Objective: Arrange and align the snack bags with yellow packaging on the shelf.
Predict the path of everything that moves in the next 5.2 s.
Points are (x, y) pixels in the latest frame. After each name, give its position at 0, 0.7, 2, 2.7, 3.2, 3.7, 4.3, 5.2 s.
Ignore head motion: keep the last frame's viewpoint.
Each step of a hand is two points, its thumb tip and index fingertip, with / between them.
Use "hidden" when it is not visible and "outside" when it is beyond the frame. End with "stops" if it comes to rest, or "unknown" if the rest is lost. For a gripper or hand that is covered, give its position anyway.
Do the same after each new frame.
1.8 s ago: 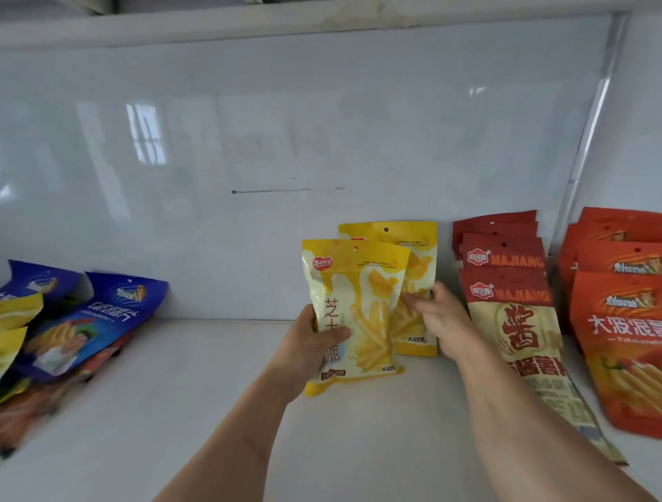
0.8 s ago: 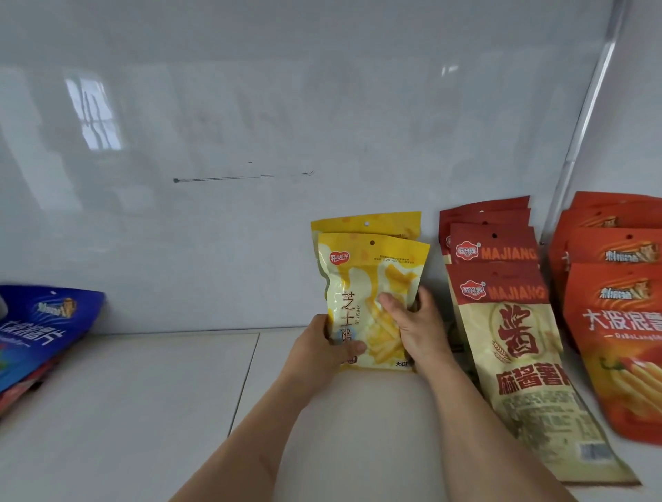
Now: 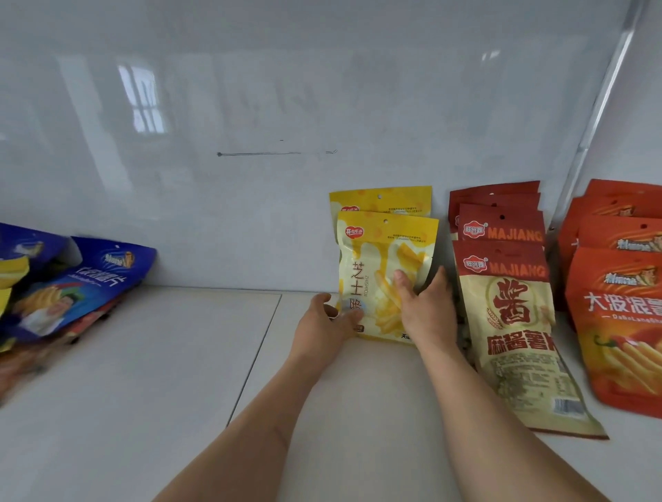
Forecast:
yellow cheese crisp bag: outside outside outside outside outside (102, 375) (241, 342) (323, 329)
yellow cheese crisp bag: (8, 279) (8, 279) (47, 302) (82, 304) (140, 280) (270, 317) (366, 310) (396, 287)
left hand: (357, 305)/(328, 292) (207, 364)/(198, 355) outside outside outside (53, 379)/(72, 357) (199, 337)/(211, 321) (316, 320)/(302, 309)
right hand: (399, 270)/(444, 265) (243, 348)/(252, 339) outside outside/(26, 286) (2, 278)/(39, 290) (197, 318)/(211, 322) (326, 307)/(334, 303) (395, 278)/(407, 283)

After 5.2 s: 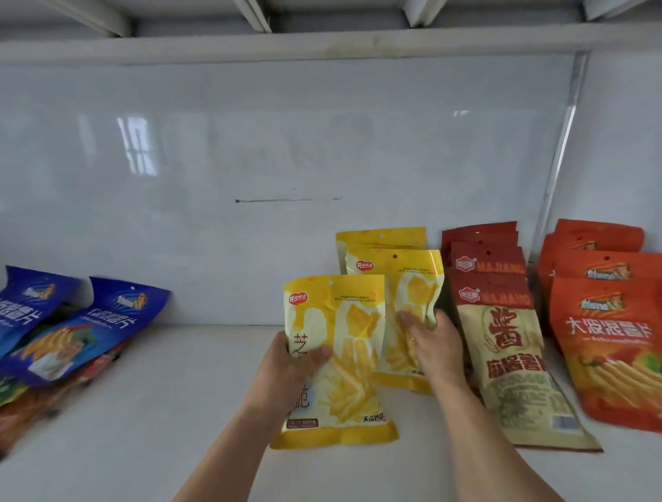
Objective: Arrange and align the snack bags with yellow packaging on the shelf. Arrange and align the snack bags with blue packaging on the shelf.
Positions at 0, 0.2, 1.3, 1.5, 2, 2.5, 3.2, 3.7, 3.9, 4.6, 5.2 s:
yellow cheese crisp bag: (334, 360) (351, 358) (391, 328) (390, 327) (384, 327) (390, 327) stops
yellow cheese crisp bag: (398, 318) (399, 317) (398, 299) stops
blue potato chip bag: (91, 329) (91, 329) (91, 329) (91, 329) (91, 329) (91, 329) (91, 329) (98, 323) (79, 321) (84, 328) (100, 325)
blue potato chip bag: (21, 308) (21, 308) (21, 308) (21, 308) (21, 308) (21, 308) (21, 308) (20, 318) (36, 320) (90, 331) (107, 360)
left hand: (333, 350)/(317, 340) (348, 348)/(332, 340) (391, 361)/(354, 314) (391, 360)/(349, 314) (377, 357)/(331, 322) (269, 364)/(262, 348) (14, 400)/(24, 390) (7, 334)/(0, 326) outside (23, 324)/outside (35, 327)/(10, 320)
right hand: (400, 309)/(411, 313) (414, 302)/(425, 303) (406, 308)/(439, 298) (406, 308)/(439, 299) (405, 308)/(447, 290) (309, 351)/(312, 348) (60, 362)/(75, 379) (70, 329)/(135, 322) (61, 323)/(126, 304) (65, 326)/(116, 331) (95, 332)/(104, 329)

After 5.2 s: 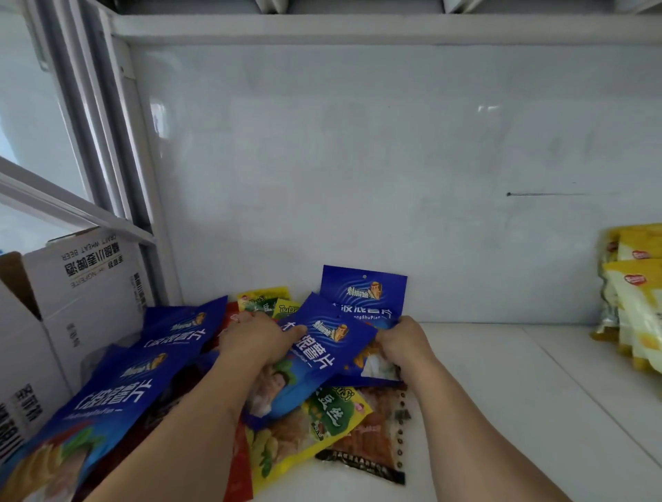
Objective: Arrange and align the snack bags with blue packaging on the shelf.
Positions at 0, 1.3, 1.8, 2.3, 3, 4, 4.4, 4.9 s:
blue potato chip bag: (360, 323) (492, 332) (556, 314) (526, 300) (519, 293) (518, 280) stops
blue potato chip bag: (305, 357) (392, 360) (477, 348) (475, 340) (518, 319) (523, 303) (526, 300) (527, 297)
left hand: (306, 325)/(254, 316) (389, 342)/(384, 334) (497, 327)/(483, 323) (497, 316)/(484, 313) (518, 294)/(513, 294) (534, 329)/(510, 313) (534, 329)/(507, 314) (503, 342)/(475, 325)
right hand: (365, 330)/(376, 327) (508, 342)/(514, 332) (590, 321)/(595, 319) (558, 305)/(557, 301) (555, 293)/(542, 285) (547, 289)/(541, 296) (557, 296)/(558, 304) (534, 329)/(539, 322)

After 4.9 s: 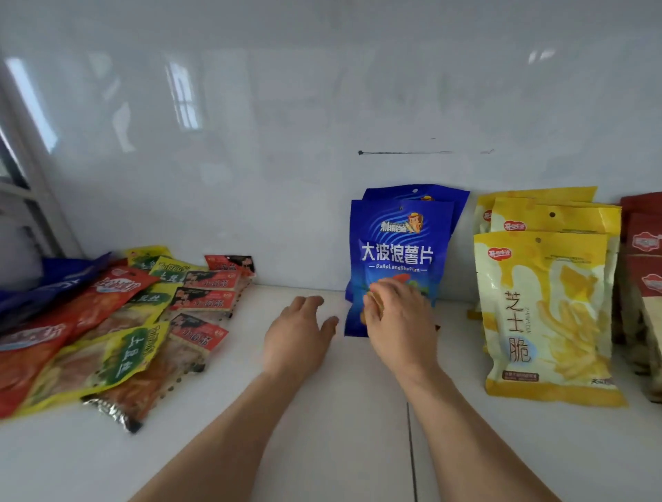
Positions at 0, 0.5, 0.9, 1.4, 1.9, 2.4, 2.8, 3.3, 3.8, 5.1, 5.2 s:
blue potato chip bag: (26, 300) (26, 300) (26, 300) (23, 350) (33, 354) (16, 350) (16, 337) (160, 343) (307, 332) (384, 313) (388, 312)
blue potato chip bag: (67, 276) (67, 276) (67, 276) (71, 287) (75, 279) (88, 256) (117, 252) (238, 277) (403, 295) (398, 272) (398, 272)
left hand: (333, 311)/(319, 293) (150, 339)/(152, 334) outside outside outside outside outside (96, 326)/(105, 314) (292, 318)/(285, 303) (376, 288)/(352, 276) (381, 287)/(356, 276)
right hand: (367, 300)/(375, 293) (207, 331)/(215, 326) outside/(28, 315) (30, 267)/(50, 289) (14, 280)/(44, 290) (32, 261)/(40, 270) (52, 257)/(66, 277) (208, 282)/(205, 295) (408, 292)/(409, 300) (420, 262)/(422, 265) (413, 271)/(423, 268)

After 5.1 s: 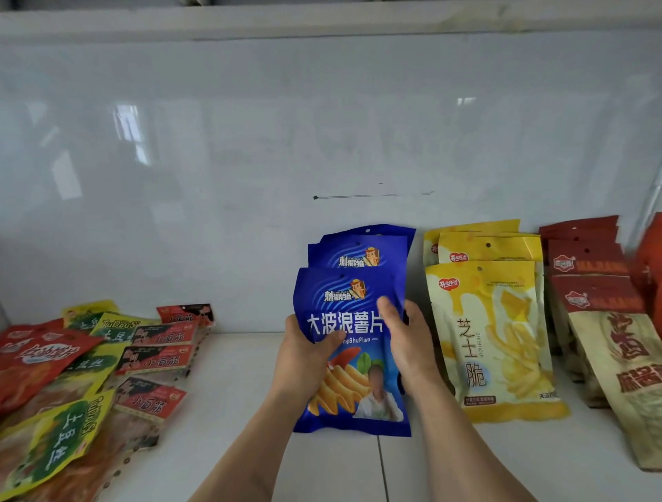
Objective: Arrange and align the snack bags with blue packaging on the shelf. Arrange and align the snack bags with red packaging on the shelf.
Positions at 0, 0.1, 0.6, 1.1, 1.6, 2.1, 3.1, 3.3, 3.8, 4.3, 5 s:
blue potato chip bag: (352, 351) (356, 349) (359, 345) (364, 341) (367, 343) (351, 359) stops
red snack bag: (33, 367) (33, 367) (33, 367) (33, 367) (33, 367) (33, 367) (33, 367) (33, 367) (25, 371) (11, 373) (38, 357)
left hand: (342, 328)/(317, 317) (347, 326)/(321, 317) (354, 364)/(334, 337) (365, 351)/(332, 324) (362, 351)/(323, 327) (310, 366)/(281, 353) (51, 400)/(60, 386) outside outside outside outside
right hand: (382, 299)/(383, 299) (376, 307)/(385, 302) (381, 303)/(391, 300) (383, 299)/(394, 300) (379, 299)/(411, 285) (359, 313)/(387, 287) (109, 368)/(119, 357) (25, 374)/(55, 356) outside/(40, 379) (9, 377)/(8, 389) (44, 336)/(22, 358)

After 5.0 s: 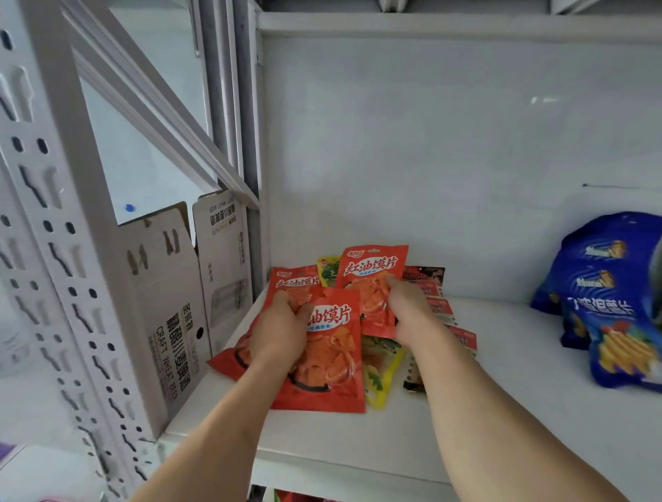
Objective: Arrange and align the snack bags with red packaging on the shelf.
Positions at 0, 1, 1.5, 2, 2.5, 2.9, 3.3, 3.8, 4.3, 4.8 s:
red snack bag: (322, 350) (376, 348) (418, 313) (478, 302) (491, 292) (493, 292) (492, 292) (490, 290) (503, 304) (503, 304)
red snack bag: (370, 290) (420, 298) (497, 281) (517, 281) (502, 272) (506, 268) stops
left hand: (309, 300)/(296, 301) (369, 328)/(367, 321) (401, 303)/(405, 291) (457, 289)/(459, 280) (467, 276)/(465, 267) (473, 278)/(463, 273) (476, 285)/(461, 278) (475, 281)/(454, 272) (447, 277)/(442, 274) (339, 292)/(333, 297)
right hand: (383, 274)/(367, 288) (410, 296)/(414, 297) (496, 276)/(496, 275) (511, 280)/(518, 281) (511, 270)/(506, 272) (508, 270)/(508, 271) (506, 272)/(510, 271) (509, 265)/(530, 268) (472, 282)/(474, 269) (379, 279)/(373, 269)

